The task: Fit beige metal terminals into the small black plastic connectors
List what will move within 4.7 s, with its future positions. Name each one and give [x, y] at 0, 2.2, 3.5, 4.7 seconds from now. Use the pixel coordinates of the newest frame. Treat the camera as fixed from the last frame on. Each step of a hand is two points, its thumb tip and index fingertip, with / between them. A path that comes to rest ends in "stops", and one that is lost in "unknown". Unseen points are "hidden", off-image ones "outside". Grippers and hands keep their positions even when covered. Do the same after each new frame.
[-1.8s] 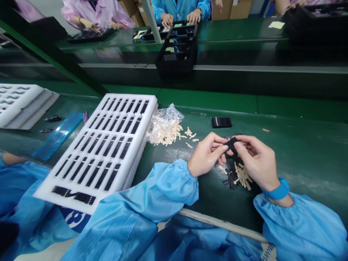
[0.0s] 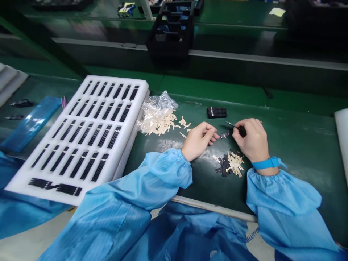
flat black plastic connector: [224, 135] [207, 132] [203, 120] [216, 131]
left hand: [214, 129]/[216, 132] [218, 136]/[216, 134] [203, 126]/[205, 128] [217, 140]/[218, 139]
right hand: [237, 128]/[235, 128] [219, 138]/[217, 137] [224, 135]/[225, 138] [222, 139]/[220, 142]

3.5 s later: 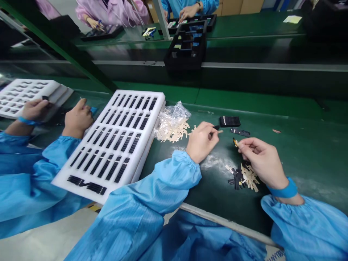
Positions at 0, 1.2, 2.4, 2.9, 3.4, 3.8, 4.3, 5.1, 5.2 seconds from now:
flat black plastic connector: [215, 128] [229, 140] [234, 145] [229, 142] [235, 143] stops
small beige and black terminal: [235, 143] [233, 147] [237, 148] [246, 142] [244, 144] stops
left hand: [216, 134]/[217, 137] [231, 149]/[231, 148] [231, 150]/[233, 141] [231, 145]/[232, 137] [232, 148]/[239, 141] stops
right hand: [237, 145]/[239, 147] [235, 148]/[233, 152] [236, 146]/[239, 156] [241, 144]/[243, 146] stops

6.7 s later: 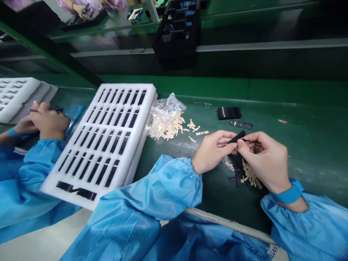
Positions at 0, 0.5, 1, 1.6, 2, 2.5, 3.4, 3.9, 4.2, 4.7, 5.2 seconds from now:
flat black plastic connector: [236, 138] [231, 135] [232, 140] [233, 140] [234, 141] [236, 145] stops
left hand: [239, 146]/[238, 138] [233, 135]/[229, 137] [232, 145]/[234, 138] [233, 144]/[234, 138] [235, 146]/[235, 139] [237, 148]/[235, 143] [241, 144]/[236, 140] [244, 146]/[234, 140] [243, 146]/[237, 142] [242, 147]/[240, 142] [243, 144]/[239, 139]
right hand: [240, 142]/[242, 144] [256, 134]/[258, 136] [241, 141]/[238, 141] [240, 140]/[240, 137] [241, 141]/[242, 144] [244, 142]/[245, 146] [261, 135]/[261, 130] [244, 140]/[248, 143] [244, 142]/[247, 142] [244, 145]/[246, 145] [252, 141]/[256, 138]

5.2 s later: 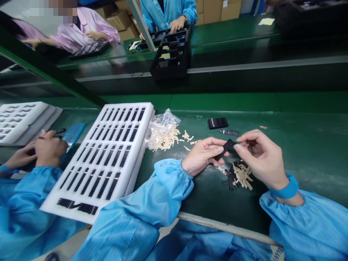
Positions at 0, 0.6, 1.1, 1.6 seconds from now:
right hand: [235, 145]/[238, 142] [238, 142]/[240, 146] [236, 139]/[239, 143] [233, 147]/[226, 145]

